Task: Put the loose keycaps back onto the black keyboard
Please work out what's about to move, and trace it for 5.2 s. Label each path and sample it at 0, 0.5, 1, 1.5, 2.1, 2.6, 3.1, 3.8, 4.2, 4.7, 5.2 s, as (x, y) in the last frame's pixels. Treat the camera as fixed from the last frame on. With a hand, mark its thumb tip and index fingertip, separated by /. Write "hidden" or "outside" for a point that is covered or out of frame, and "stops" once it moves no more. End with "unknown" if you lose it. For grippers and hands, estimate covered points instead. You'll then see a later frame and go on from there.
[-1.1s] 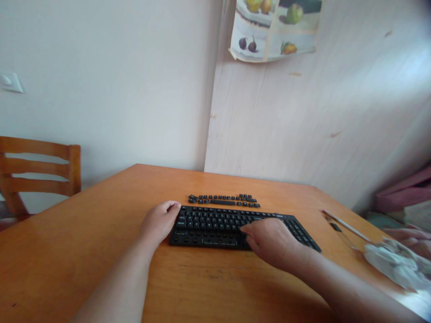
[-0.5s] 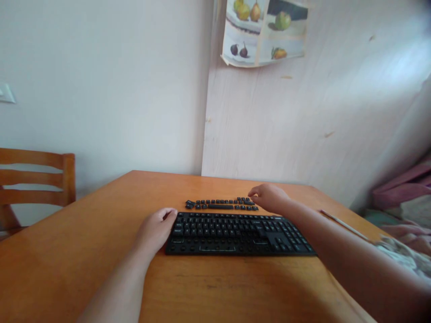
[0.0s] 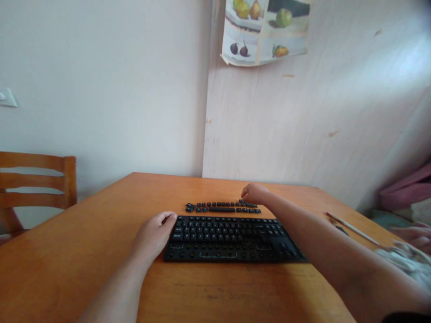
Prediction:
small black keycap: (241, 200) (240, 200) (240, 201) (241, 206) (252, 234) (247, 237) stops
right hand: (246, 201)/(243, 199) (242, 202)/(241, 201) (242, 202)/(243, 201) (244, 210)/(243, 210) (252, 238)/(249, 238) (251, 238)/(255, 244) (250, 237)/(257, 244) (251, 237)/(257, 244) (251, 240)/(256, 247) (258, 242)/(260, 250) (259, 240)/(258, 248)

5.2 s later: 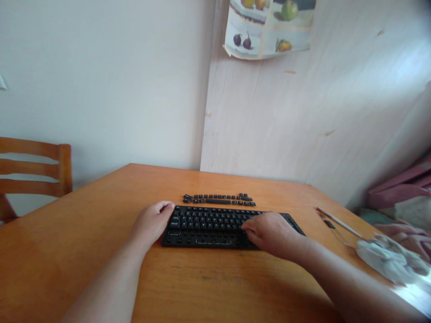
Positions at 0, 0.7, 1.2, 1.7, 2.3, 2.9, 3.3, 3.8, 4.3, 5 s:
small black keycap: (240, 195) (240, 195) (240, 195) (241, 192) (241, 190) (254, 223) (248, 226) stops
right hand: (252, 229)/(251, 236) (254, 192)/(251, 193) (244, 194)/(243, 193) (242, 194)/(241, 193) (242, 193)/(241, 192) (252, 225)/(248, 225) (251, 229)/(253, 233) (251, 230)/(255, 237) (257, 239)/(248, 228) (258, 232)/(254, 235)

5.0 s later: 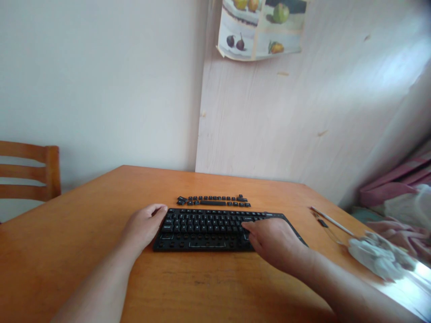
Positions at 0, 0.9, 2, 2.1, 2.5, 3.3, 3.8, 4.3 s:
small black keycap: (240, 196) (240, 196) (240, 195) (241, 195) (241, 194) (254, 219) (251, 226) (251, 227)
right hand: (253, 234)/(249, 236) (260, 203)/(253, 203) (242, 197)/(241, 196) (241, 197)/(241, 196) (242, 197)/(242, 196) (253, 225)/(250, 223) (252, 231)/(249, 228) (252, 231)/(251, 231)

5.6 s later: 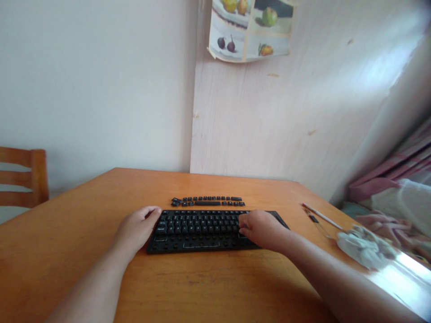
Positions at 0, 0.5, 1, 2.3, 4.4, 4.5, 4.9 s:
left hand: (161, 209)/(161, 212) (161, 209)/(162, 212) (161, 209)/(162, 212) (158, 210)/(160, 210) (167, 202)/(169, 197) (168, 202)/(171, 196) (168, 203)/(177, 199)
right hand: (245, 230)/(247, 232) (252, 228)/(246, 232) (251, 221)/(242, 223) (262, 200)/(270, 217) (204, 304)/(214, 303) stops

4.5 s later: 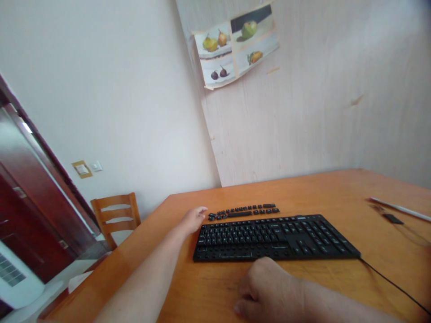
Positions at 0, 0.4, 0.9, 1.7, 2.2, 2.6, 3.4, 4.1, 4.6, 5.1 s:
wide black keycap: (212, 214) (212, 214) (211, 214) (210, 214) (208, 214) (208, 214) (200, 220) (200, 247) stops
left hand: (207, 217)/(208, 211) (207, 217)/(214, 212) (208, 217)/(213, 215) (207, 217)/(211, 217) (204, 217)/(206, 214) (207, 216)/(208, 216) (199, 223)/(201, 223) (200, 251)/(202, 249) stops

